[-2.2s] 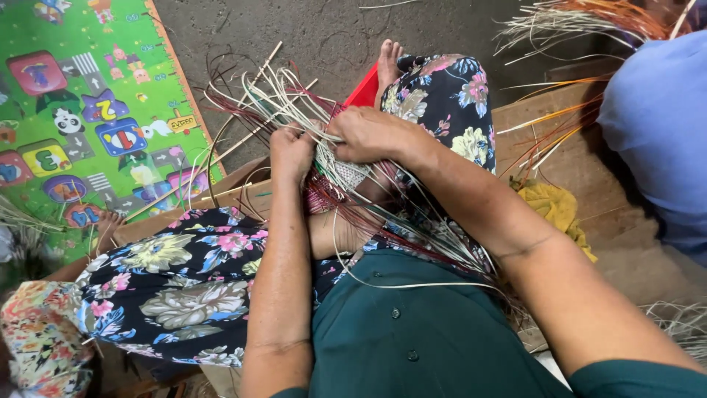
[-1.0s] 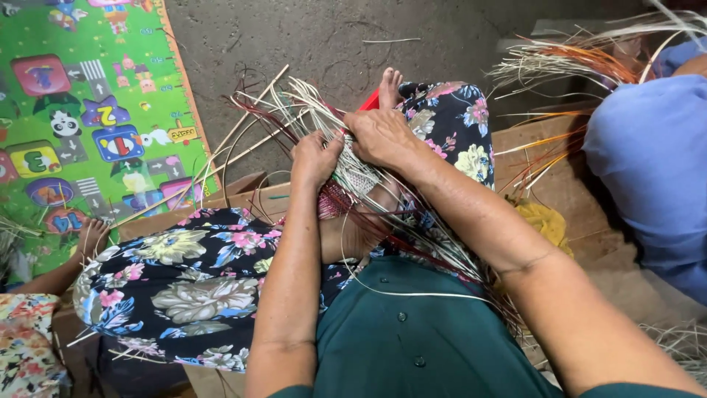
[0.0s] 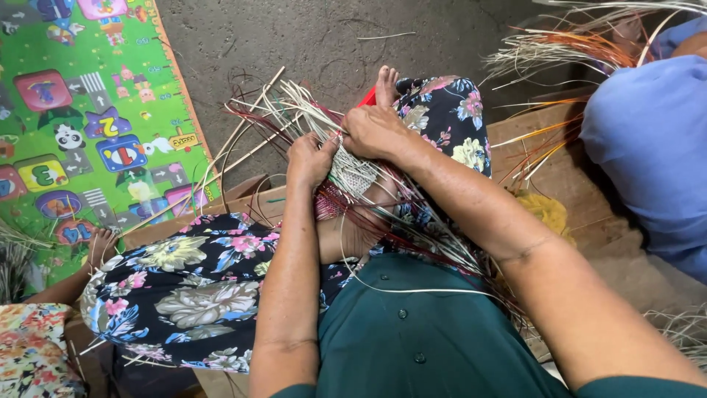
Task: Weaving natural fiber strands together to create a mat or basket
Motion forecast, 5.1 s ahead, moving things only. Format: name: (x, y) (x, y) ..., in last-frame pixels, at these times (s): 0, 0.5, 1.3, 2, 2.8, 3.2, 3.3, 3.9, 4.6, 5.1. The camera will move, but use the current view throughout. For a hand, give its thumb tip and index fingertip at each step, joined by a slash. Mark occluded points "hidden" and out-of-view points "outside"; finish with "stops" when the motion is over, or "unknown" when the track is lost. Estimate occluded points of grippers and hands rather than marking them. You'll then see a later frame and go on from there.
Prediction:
left hand: (334, 140)/(326, 151) (337, 145)/(330, 143) (331, 144)/(327, 142) (331, 140)/(331, 134) (333, 141)/(336, 140) (336, 141)/(337, 139) (335, 141)/(336, 139) (339, 145)/(335, 136) (330, 136)/(331, 135) (334, 138)/(337, 140)
right hand: (352, 141)/(358, 135) (319, 117)/(322, 120) (334, 132)/(342, 136) (344, 133)/(344, 132) (357, 147)/(368, 137) (359, 134)/(362, 129) (357, 130)/(350, 121) (334, 126)/(346, 135) (346, 144)/(351, 142) (345, 141)/(356, 140)

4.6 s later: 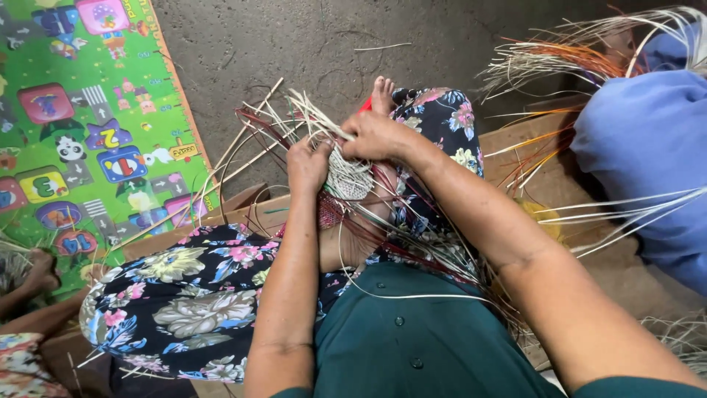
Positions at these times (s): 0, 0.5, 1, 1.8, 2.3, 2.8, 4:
right hand: (344, 153)/(349, 151) (343, 150)/(354, 149) (346, 147)/(352, 149) (338, 136)/(335, 135) (343, 137)/(342, 133) (335, 139)/(343, 144) (358, 146)/(372, 140)

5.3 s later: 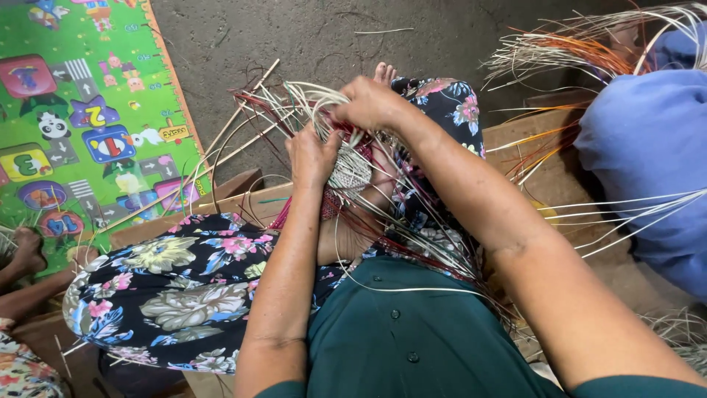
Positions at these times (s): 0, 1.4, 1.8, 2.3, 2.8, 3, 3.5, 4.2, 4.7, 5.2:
right hand: (335, 125)/(339, 125) (336, 124)/(336, 122) (340, 144)/(337, 131) (322, 131)/(314, 88) (336, 125)/(339, 123) (344, 148)/(346, 140) (347, 137)/(363, 128) (328, 118)/(330, 118) (348, 128)/(370, 128) (329, 111)/(334, 117)

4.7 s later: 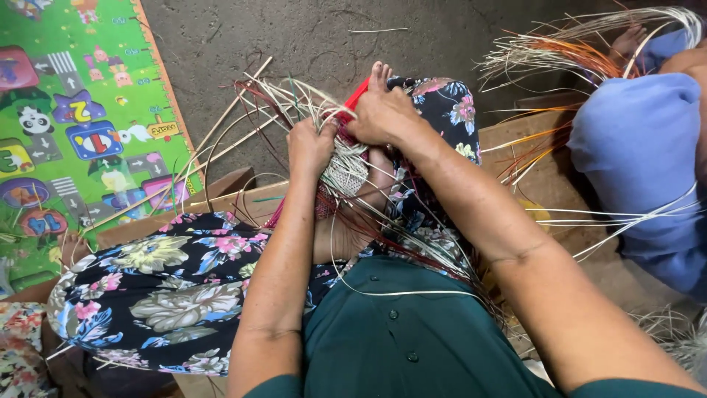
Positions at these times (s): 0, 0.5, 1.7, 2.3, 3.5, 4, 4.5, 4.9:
partly woven cream and maroon fiber basket: (345, 171) (348, 170) (353, 169) (382, 157) (355, 165) (349, 165) (343, 162) (354, 166)
left hand: (330, 123)/(327, 139) (334, 123)/(325, 133) (197, 31)/(192, 22) (288, 119)/(293, 113) (326, 105)/(321, 103) (349, 105)/(349, 92) (389, 153)/(389, 134) (335, 125)/(340, 111)
right hand: (350, 124)/(372, 125) (332, 107)/(337, 113) (394, 165)/(406, 166) (452, 187)/(461, 190) (377, 107)/(370, 106) (328, 105)/(318, 91) (443, 16)/(439, 16) (385, 78)/(389, 81)

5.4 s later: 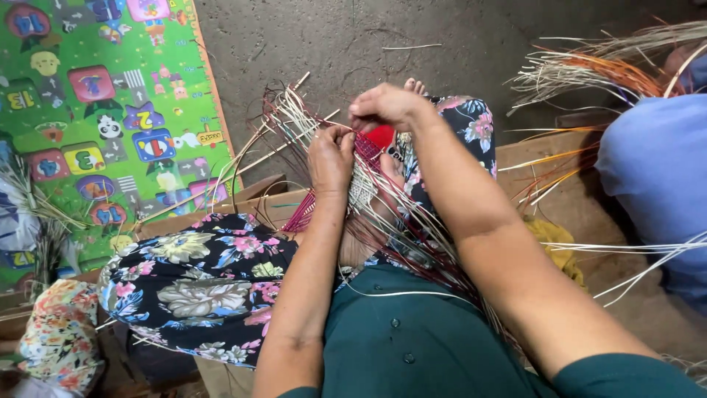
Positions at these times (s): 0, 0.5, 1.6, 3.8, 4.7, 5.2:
left hand: (350, 139)/(347, 136) (338, 138)/(339, 138) (335, 134)/(338, 132) (362, 132)/(348, 136) (345, 137)/(335, 134) (342, 133)/(341, 129)
right hand: (352, 110)/(352, 114) (344, 120)/(353, 130) (315, 114)/(325, 121) (344, 77)/(335, 61) (408, 26)/(407, 33) (306, 122)/(302, 128)

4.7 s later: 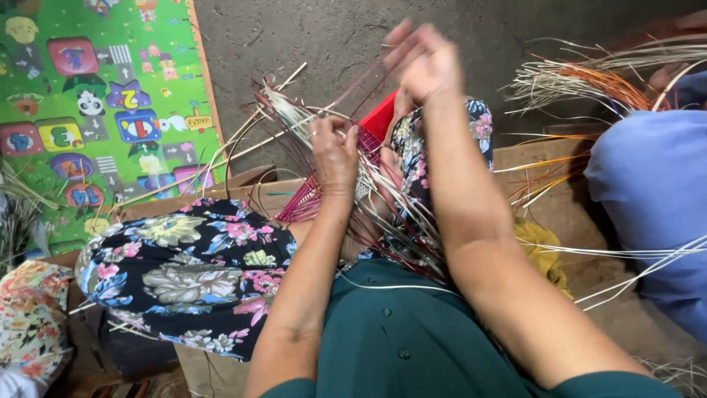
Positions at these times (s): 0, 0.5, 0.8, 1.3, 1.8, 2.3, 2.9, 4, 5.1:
partly woven cream and maroon fiber basket: (360, 177) (359, 178) (358, 172) (345, 187) (334, 184) (338, 187) (380, 184) (346, 150) (370, 158)
left hand: (352, 129)/(343, 125) (347, 124)/(346, 121) (337, 118)/(331, 125) (333, 113)/(348, 140) (292, 201)/(292, 200) (298, 213)/(299, 205) (340, 180)/(329, 180) (295, 156)/(292, 154) (323, 159)/(325, 156)
right hand: (424, 22)/(423, 29) (318, 108)/(311, 115) (345, 113)/(352, 118) (415, 30)/(400, 29) (345, 123)/(348, 125) (354, 144)/(356, 136) (530, 347)/(519, 339) (504, 286)/(502, 256) (526, 346)/(525, 295)

